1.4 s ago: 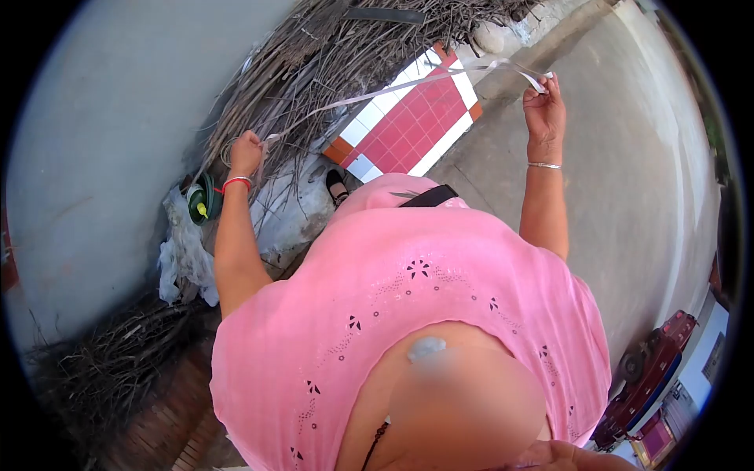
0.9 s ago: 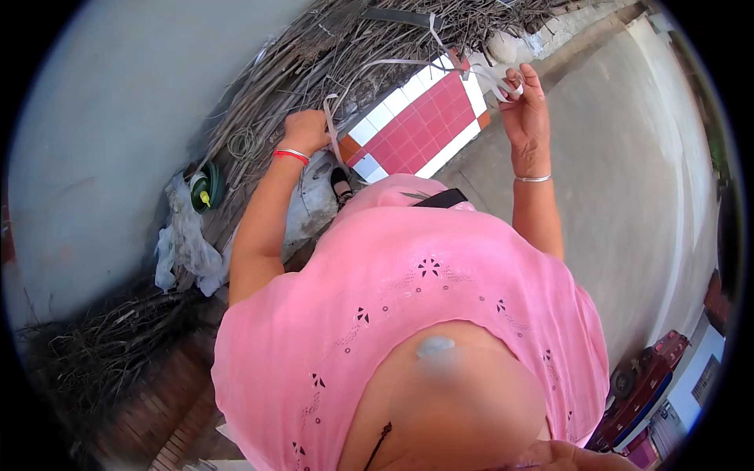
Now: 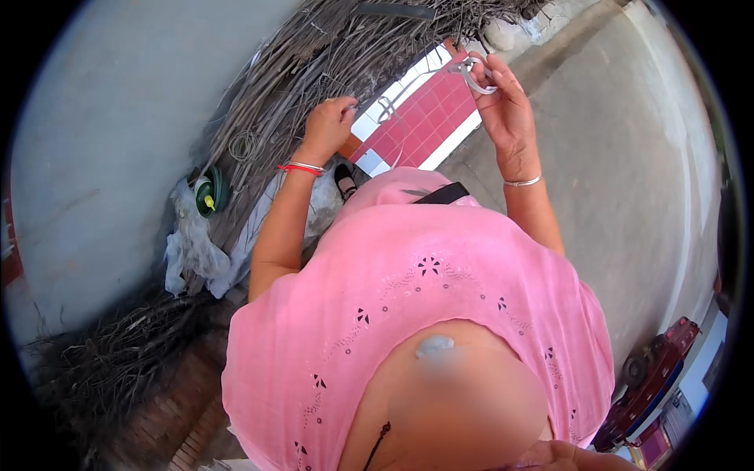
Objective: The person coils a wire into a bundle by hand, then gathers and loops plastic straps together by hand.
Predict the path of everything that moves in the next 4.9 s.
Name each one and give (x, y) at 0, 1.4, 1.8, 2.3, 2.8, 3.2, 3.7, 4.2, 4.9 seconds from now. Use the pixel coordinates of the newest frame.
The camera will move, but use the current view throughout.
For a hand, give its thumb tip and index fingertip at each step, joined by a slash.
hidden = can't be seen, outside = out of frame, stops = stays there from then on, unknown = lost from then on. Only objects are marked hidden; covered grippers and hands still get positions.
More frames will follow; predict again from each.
pale pink plastic strap: (426, 74) (430, 129) (422, 112) (406, 90) (431, 89) (441, 103) (457, 102) (442, 76) (439, 114)
left hand: (352, 113)/(351, 106) (409, 133)/(413, 117) (347, 96)/(339, 96) (311, 92)/(301, 102) (363, 116)/(352, 118) (392, 139)/(378, 134) (383, 124)/(372, 132) (416, 125)/(401, 130) (424, 111)/(421, 81)
right hand: (499, 72)/(485, 55) (454, 136)/(470, 135) (479, 119)/(499, 127) (510, 108)/(501, 115) (521, 87)/(505, 65) (514, 76)/(503, 70) (581, 94)/(585, 93) (473, 81)/(456, 84) (465, 111)/(449, 124)

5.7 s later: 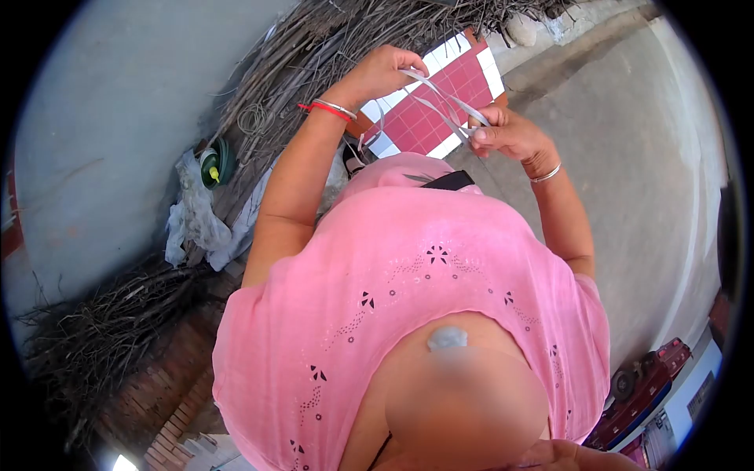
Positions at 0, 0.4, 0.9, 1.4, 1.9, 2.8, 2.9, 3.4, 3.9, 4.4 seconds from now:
pale pink plastic strap: (448, 100) (466, 87) (506, 95) (464, 56) (504, 125) (481, 106) (481, 98) (472, 79) (463, 92) (460, 100)
left hand: (418, 81)/(425, 78) (437, 93)/(436, 97) (414, 109)/(399, 108) (434, 120)/(414, 129) (445, 141)/(430, 132) (439, 85)/(436, 95) (436, 75)/(436, 84) (462, 105)/(455, 80) (436, 89)/(443, 71) (424, 87)/(438, 78)
right hand: (475, 125)/(480, 142) (527, 95)/(536, 119) (574, 95)/(556, 97) (538, 78)/(536, 83) (585, 90)/(576, 76) (487, 98)/(472, 111) (495, 97)/(479, 117) (510, 94)/(498, 109) (491, 111)/(473, 119) (482, 120)/(467, 124)

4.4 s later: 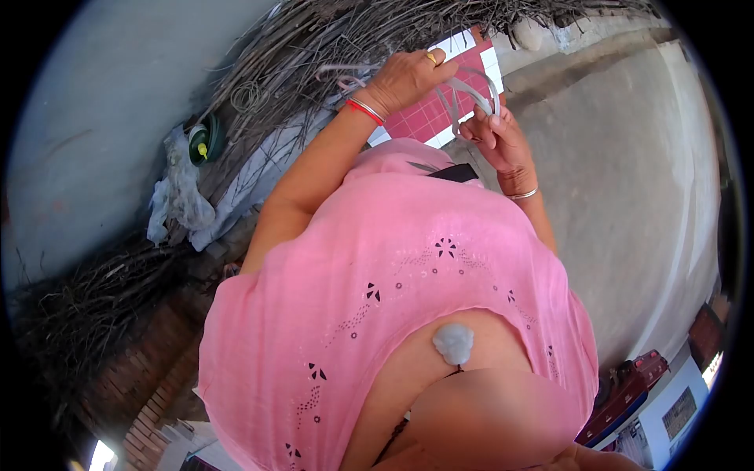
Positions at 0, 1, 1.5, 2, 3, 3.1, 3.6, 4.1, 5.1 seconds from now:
pale pink plastic strap: (471, 92) (450, 85) (448, 75) (444, 83) (530, 85) (539, 89) (498, 65) (474, 82) (464, 94)
left hand: (434, 75)/(450, 68) (421, 67)/(432, 61) (433, 81)/(444, 71) (415, 78)/(424, 74) (386, 72)/(380, 74) (386, 73)/(382, 71) (447, 125)/(446, 120) (452, 84)/(440, 74) (462, 103)/(463, 88)
right hand: (494, 113)/(477, 116) (482, 101)/(477, 128) (487, 100)/(483, 126) (492, 102)/(494, 122) (588, 104)/(595, 121) (588, 104)/(594, 121) (511, 79)/(497, 91) (495, 85)/(484, 97) (490, 88)/(500, 113)

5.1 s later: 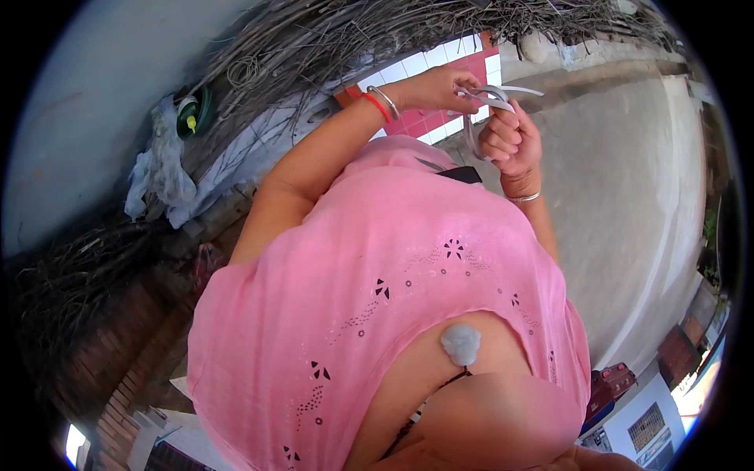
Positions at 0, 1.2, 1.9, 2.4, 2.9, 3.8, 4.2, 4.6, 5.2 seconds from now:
pale pink plastic strap: (485, 99) (550, 110) (506, 101) (515, 87) (487, 98) (473, 95) (484, 104) (469, 117) (482, 96)
left hand: (481, 107)/(482, 92) (408, 67)/(402, 66) (489, 96)/(457, 74) (506, 103)/(503, 47) (480, 100)/(490, 96) (460, 104)/(473, 84) (486, 107)/(490, 92) (508, 93)/(500, 105) (462, 42)/(468, 60)
right hand: (513, 98)/(519, 124) (590, 139)/(588, 155) (521, 106)/(504, 125) (546, 100)/(539, 119) (520, 103)/(508, 129) (491, 90)/(496, 117) (509, 85)/(490, 104) (486, 95)/(482, 68) (532, 108)/(506, 109)

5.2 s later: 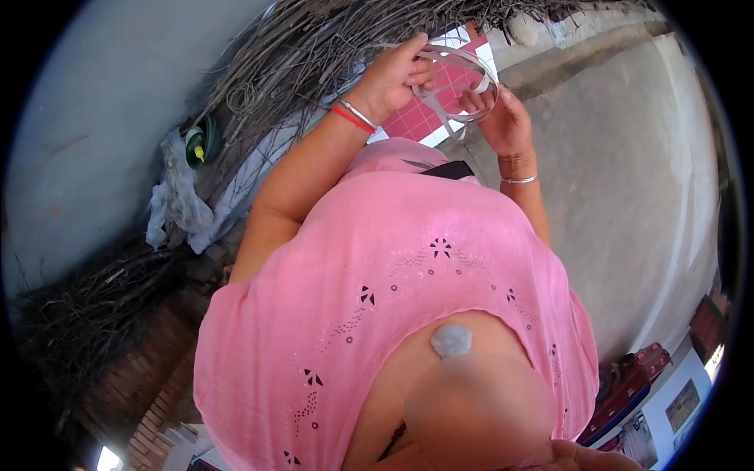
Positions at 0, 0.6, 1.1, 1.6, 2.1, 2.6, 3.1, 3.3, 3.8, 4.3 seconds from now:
pale pink plastic strap: (455, 87) (436, 79) (438, 68) (436, 59) (429, 83) (432, 78) (428, 68) (422, 58) (429, 41) (444, 56)
left hand: (424, 37)/(435, 53) (407, 42)/(413, 54) (408, 27)/(422, 39) (393, 25)/(414, 28) (437, 55)/(438, 59) (450, 60)/(448, 44) (432, 22)/(427, 33) (420, 15)/(412, 27) (430, 16)/(414, 23) (451, 48)/(453, 57)
right hand: (508, 89)/(482, 95) (485, 81)/(474, 77) (447, 84)/(445, 56) (473, 73)/(464, 67) (501, 49)/(495, 19) (463, 32)/(457, 20) (431, 54)/(423, 45) (467, 33)/(462, 28) (416, 70)/(409, 52) (433, 62)/(422, 55)

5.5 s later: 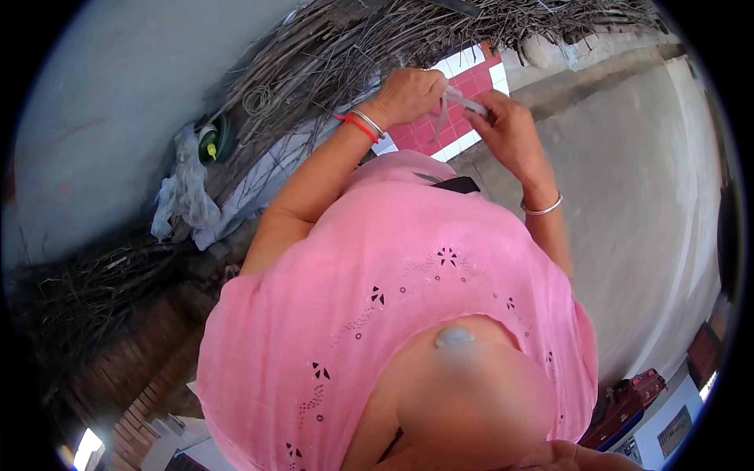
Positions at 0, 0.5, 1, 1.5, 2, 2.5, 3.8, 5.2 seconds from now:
pale pink plastic strap: (450, 101) (460, 126) (457, 117) (446, 91) (459, 103) (471, 106) (492, 82) (470, 79)
left hand: (446, 86)/(433, 89) (454, 109)/(453, 115) (444, 104)/(444, 101) (430, 71)/(433, 76) (449, 61)/(451, 83) (444, 62)/(452, 78) (468, 98)/(474, 94) (433, 42)/(468, 77)
right hand: (476, 113)/(474, 105) (476, 96)/(468, 93) (461, 119)/(454, 111) (524, 95)/(548, 68) (484, 104)/(474, 101) (509, 118)/(502, 110) (534, 100)/(528, 116) (513, 92)/(507, 104)

